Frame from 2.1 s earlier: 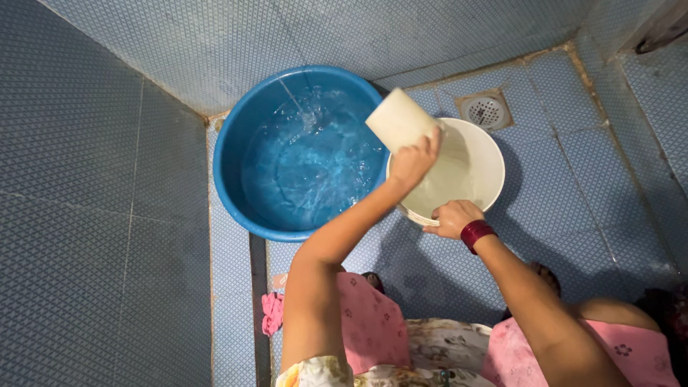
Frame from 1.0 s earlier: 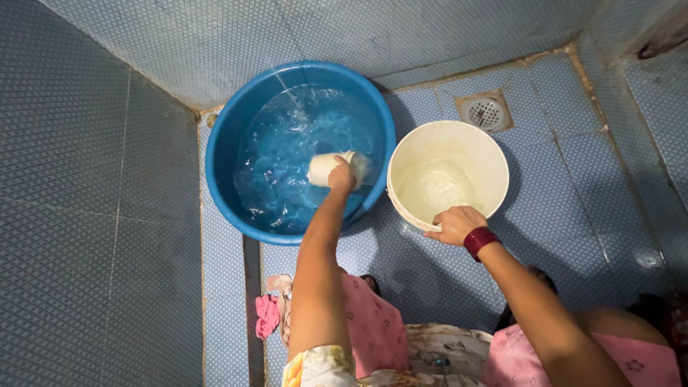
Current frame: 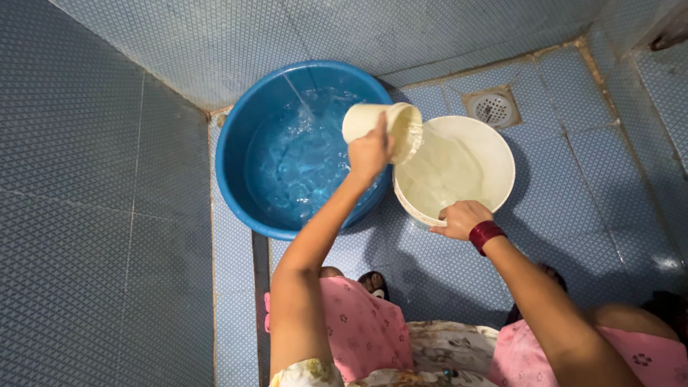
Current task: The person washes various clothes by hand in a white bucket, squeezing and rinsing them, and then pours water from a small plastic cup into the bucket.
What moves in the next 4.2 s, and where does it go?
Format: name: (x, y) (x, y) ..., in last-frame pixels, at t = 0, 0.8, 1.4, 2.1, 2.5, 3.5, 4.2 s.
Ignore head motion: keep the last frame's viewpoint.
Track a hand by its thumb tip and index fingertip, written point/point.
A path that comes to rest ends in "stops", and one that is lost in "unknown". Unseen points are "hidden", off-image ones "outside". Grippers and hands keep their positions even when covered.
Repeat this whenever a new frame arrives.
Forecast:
cream plastic mug: (382, 131) (333, 143) (326, 171) (372, 125) (384, 124) (291, 181) (363, 134)
left hand: (390, 136)/(382, 109) (334, 138)/(319, 119) (338, 163)/(329, 153) (350, 130)/(343, 111) (405, 148)/(407, 120) (313, 161)/(303, 158) (346, 137)/(342, 121)

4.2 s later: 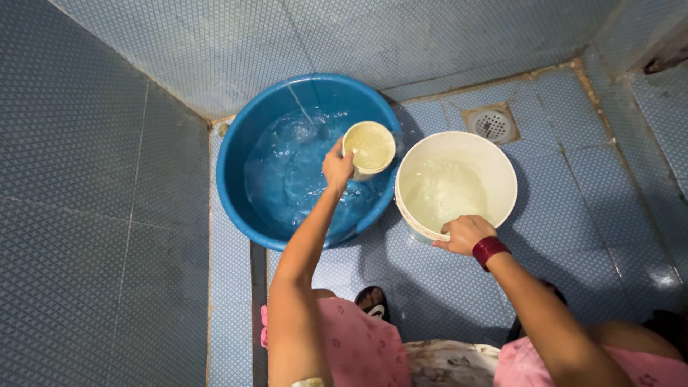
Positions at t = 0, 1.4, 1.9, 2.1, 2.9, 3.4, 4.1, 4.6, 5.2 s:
cream plastic mug: (368, 148) (327, 171) (332, 191) (362, 181) (383, 148) (400, 133) (298, 198) (361, 173) (390, 142)
left hand: (351, 151)/(346, 135) (329, 163)/(324, 155) (352, 182)/(340, 177) (357, 177)/(345, 168) (402, 161)/(395, 134) (398, 160)/(403, 130) (320, 182)/(311, 172) (358, 172)/(345, 163) (396, 140)/(392, 119)

